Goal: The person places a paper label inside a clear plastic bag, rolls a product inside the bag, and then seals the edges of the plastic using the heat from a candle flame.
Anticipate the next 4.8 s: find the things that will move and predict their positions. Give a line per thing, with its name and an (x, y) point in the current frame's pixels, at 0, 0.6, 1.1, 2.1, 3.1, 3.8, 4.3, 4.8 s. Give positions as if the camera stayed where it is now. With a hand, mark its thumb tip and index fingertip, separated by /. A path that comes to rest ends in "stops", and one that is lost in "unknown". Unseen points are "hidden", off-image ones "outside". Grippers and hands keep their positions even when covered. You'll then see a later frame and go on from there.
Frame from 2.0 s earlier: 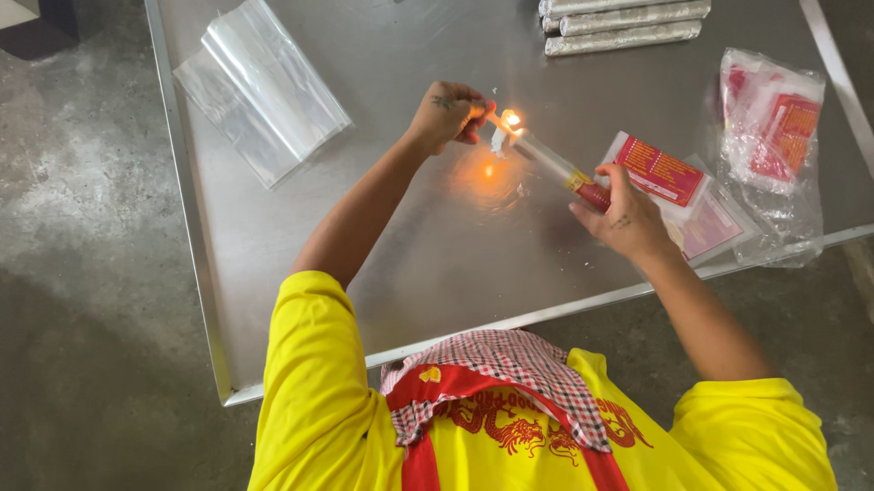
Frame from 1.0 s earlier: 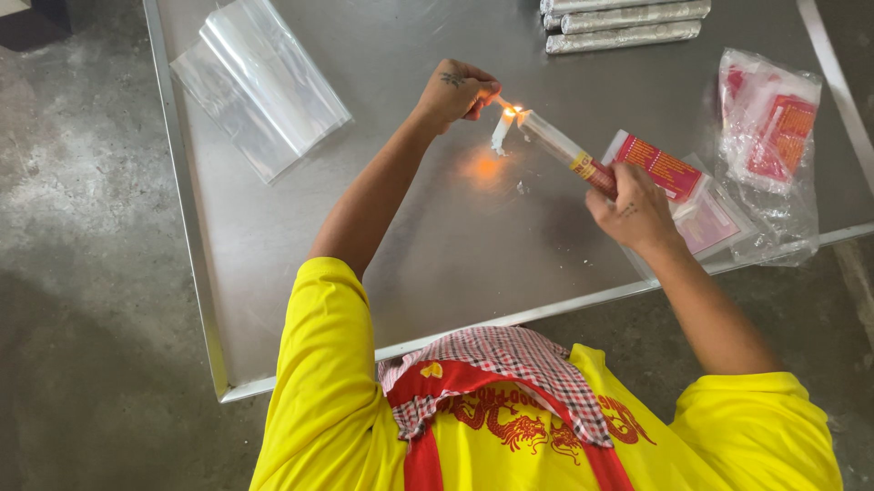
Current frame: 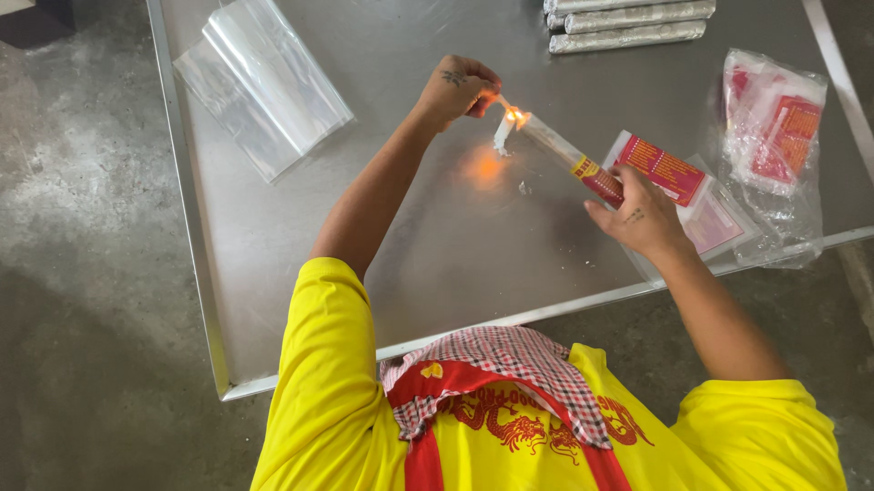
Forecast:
wrapped roll with red and yellow label: (574, 160) (574, 161) (591, 191) outside hidden hidden hidden hidden
clear plastic wrapping sheet: hidden hidden hidden hidden hidden hidden (311, 76) (350, 92)
stack of clear plastic sheets: (266, 86) (266, 86) (266, 86) (266, 86) (266, 86) (266, 86) (309, 103) (314, 131)
left hand: (495, 87)/(496, 89) (494, 89)/(497, 86) (519, 186)/(516, 197) (579, 366)/(576, 378) (516, 340)/(514, 344) (347, 143)/(332, 134) (313, 49)/(309, 47) (329, 82)/(292, 22)
right hand: (593, 206)/(616, 182) (598, 208)/(619, 190) (635, 230)/(640, 192) outside outside (568, 372)/(578, 353) (545, 302)/(548, 284) (540, 270)/(538, 251)

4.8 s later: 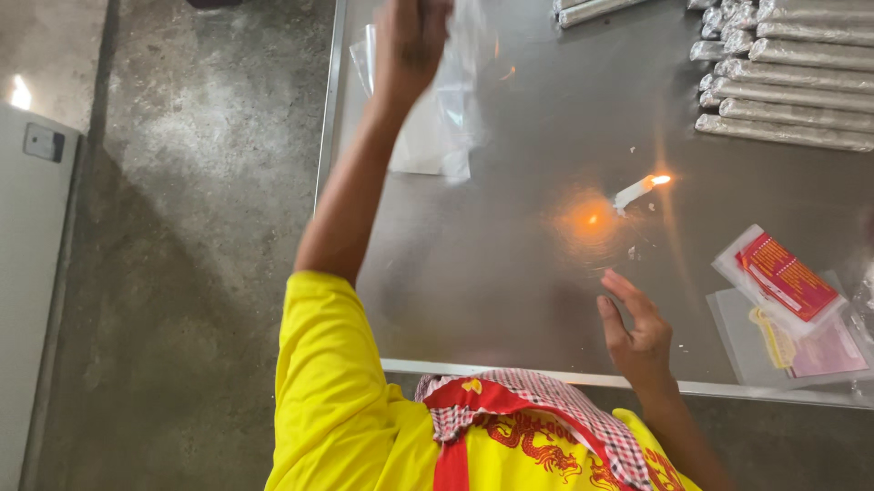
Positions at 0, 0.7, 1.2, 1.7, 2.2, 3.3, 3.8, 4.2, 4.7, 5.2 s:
clear plastic wrapping sheet: (455, 82) (443, 146) (389, 260) (220, 373) (412, 292) (560, 336) (546, 329) (530, 328) stops
crumpled clear plastic sheet: hidden (467, 151) (494, 132) (555, 136) (528, 175) stops
red and yellow printed label: hidden hidden hidden hidden hidden hidden hidden hidden (837, 339) (836, 370)
stack of red labels: (782, 278) (782, 278) (782, 278) (782, 278) (782, 278) (782, 278) (782, 278) (816, 332) (824, 312) (797, 296)
left hand: (438, 68)/(417, 6) (455, 207)/(458, 228) (318, 309)/(332, 298) (201, 460)/(156, 454) (376, 355)/(414, 289) (431, 353)/(424, 289) (428, 313)/(433, 295) (449, 282)/(455, 266) (441, 252)/(423, 231) (426, 258)/(413, 241)
right hand: (602, 300)/(605, 281) (467, 220)/(463, 213) (555, 97)/(546, 105) (574, 32)/(604, 18) (509, 285)/(458, 291) (721, 370)/(730, 344) (708, 383)/(714, 363) (772, 312)/(786, 306) outside/(872, 310) (867, 392)/(862, 383)

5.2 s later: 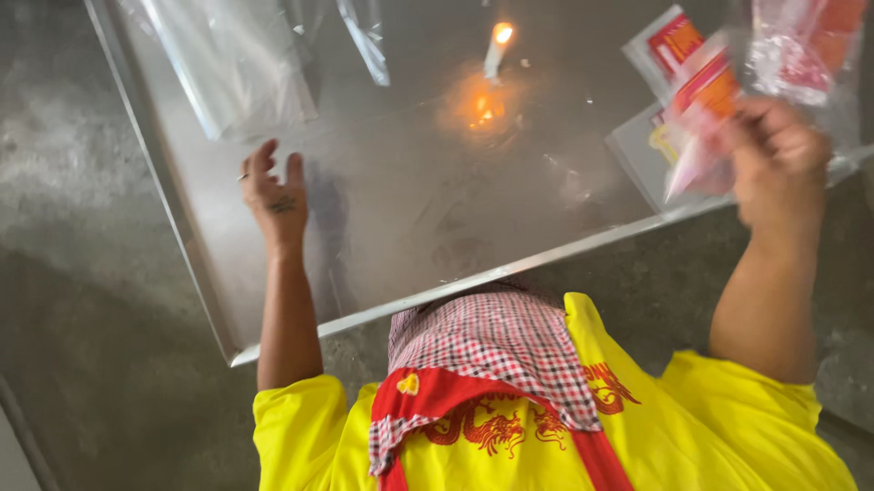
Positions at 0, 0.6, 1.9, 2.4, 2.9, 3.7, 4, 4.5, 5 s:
clear plastic wrapping sheet: (451, 198) (451, 198) (451, 198) (451, 198) (451, 198) (432, 223) (433, 212) (438, 215) (441, 207)
red and yellow printed label: (703, 116) (446, 193) stops
white product roll: hidden hidden hidden hidden hidden (466, 243) (457, 247) (447, 249) (444, 243)
left hand: (297, 158)/(274, 144) (323, 185)/(313, 174) (327, 227)/(317, 219) (257, 309)/(246, 305) (268, 278)/(259, 270) (344, 288)/(343, 285) (326, 277)/(331, 285) (370, 288)/(373, 280) (425, 259)/(428, 242)
right hand: (733, 127)/(728, 120) (528, 148)/(528, 136) outside unknown

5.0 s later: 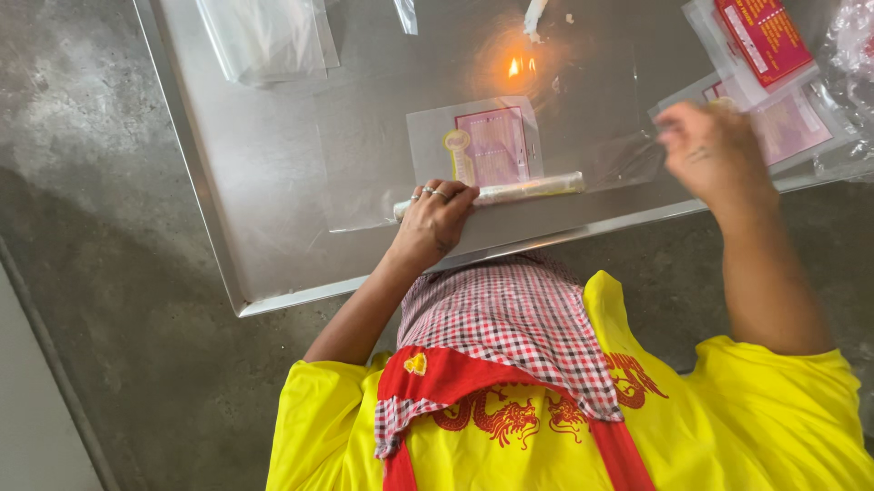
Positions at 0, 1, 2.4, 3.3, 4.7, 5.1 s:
clear plastic wrapping sheet: (485, 161) (488, 164) (497, 174) (494, 177) (500, 151) (507, 136)
red and yellow printed label: (479, 147) (479, 147) (479, 147) (494, 176) (505, 152) (516, 139)
white product roll: (492, 194) (497, 192) (493, 212) (492, 201) (506, 156) (513, 142)
left hand: (469, 209)/(475, 191) (481, 195)/(472, 183) (448, 231)/(444, 210) (440, 191)/(435, 181) (470, 172)/(471, 152) (475, 150)/(479, 139)
right hand: (652, 144)/(652, 129) (518, 205)/(518, 178) (525, 227)/(531, 199) (538, 208)/(529, 188) (550, 155)/(549, 136) (555, 148)/(557, 137)

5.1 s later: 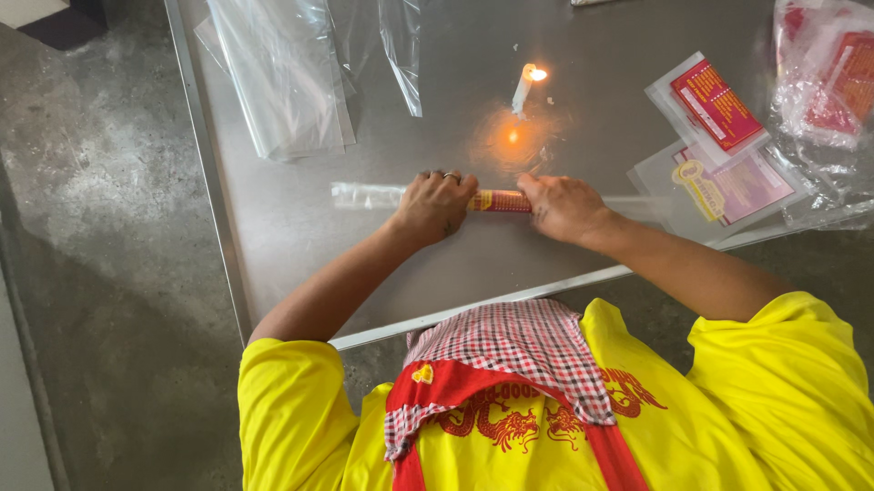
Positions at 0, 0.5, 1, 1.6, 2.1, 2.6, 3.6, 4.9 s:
clear plastic wrapping sheet: (494, 200) (490, 190) (576, 117) (545, 82) (562, 138) (575, 160) (548, 136) (560, 115)
red and yellow printed label: (500, 200) (511, 198) (577, 130) (546, 71) (562, 153) (574, 182) (552, 150) (562, 132)
white product roll: (494, 200) (494, 192) (576, 121) (545, 74) (561, 145) (575, 170) (550, 144) (560, 118)
left hand: (462, 208)/(464, 199) (477, 174)/(475, 167) (482, 182)/(474, 149) (493, 210)/(487, 183) (496, 185)/(503, 169) (555, 174)/(556, 174) (429, 160)/(442, 160) (464, 115)/(468, 107)
right hand: (531, 204)/(532, 195) (524, 230)/(527, 205) (552, 163)/(563, 162) (517, 109)/(525, 109) (539, 182)/(545, 181) (549, 212)/(557, 210) (533, 185)/(545, 184) (541, 205)/(549, 198)

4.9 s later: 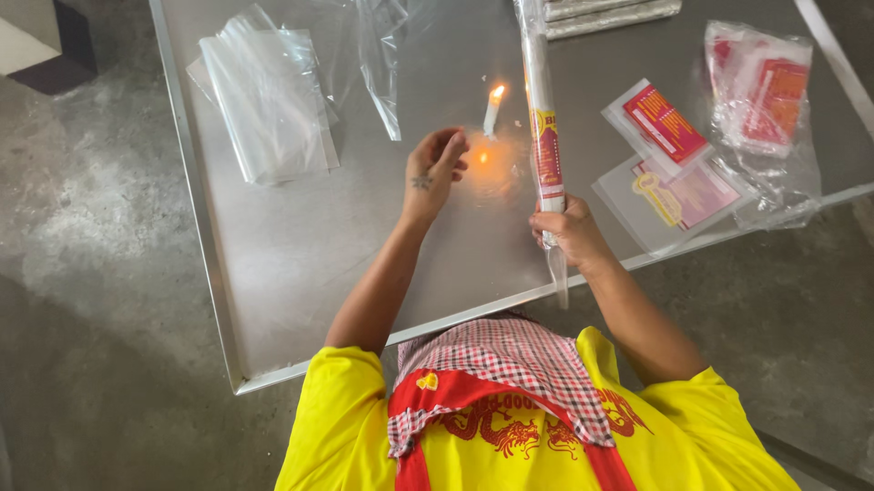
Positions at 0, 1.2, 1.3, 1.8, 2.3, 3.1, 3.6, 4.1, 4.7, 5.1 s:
clear plastic wrapping sheet: (545, 136) (559, 167) (494, 204) (555, 144) (547, 161) (522, 141) (517, 126) (487, 201) (497, 213) (504, 236)
red and yellow printed label: (548, 153) (524, 160) (428, 174) (557, 147) (549, 169) (523, 142) (516, 123) (499, 220) (500, 212) (509, 235)
white product roll: (545, 139) (559, 167) (487, 202) (557, 152) (549, 170) (524, 147) (519, 131) (496, 214) (500, 212) (507, 236)
left hand: (460, 137)/(462, 131) (476, 151)/(496, 182) (521, 191)/(505, 189) (472, 182)/(470, 165) (481, 206)/(479, 195) (467, 203)/(467, 195) (449, 193)/(451, 185) (374, 128)/(429, 96) (411, 221)/(404, 202) (412, 268)/(392, 235)
right hand: (532, 219)/(539, 212) (502, 242)/(495, 207) (547, 207)/(514, 212) (560, 217)/(544, 194) (548, 215)/(549, 206) (524, 191)/(526, 180) (516, 171)/(520, 158) (506, 270)/(509, 240) (561, 234)/(565, 194) (578, 214)/(595, 207)

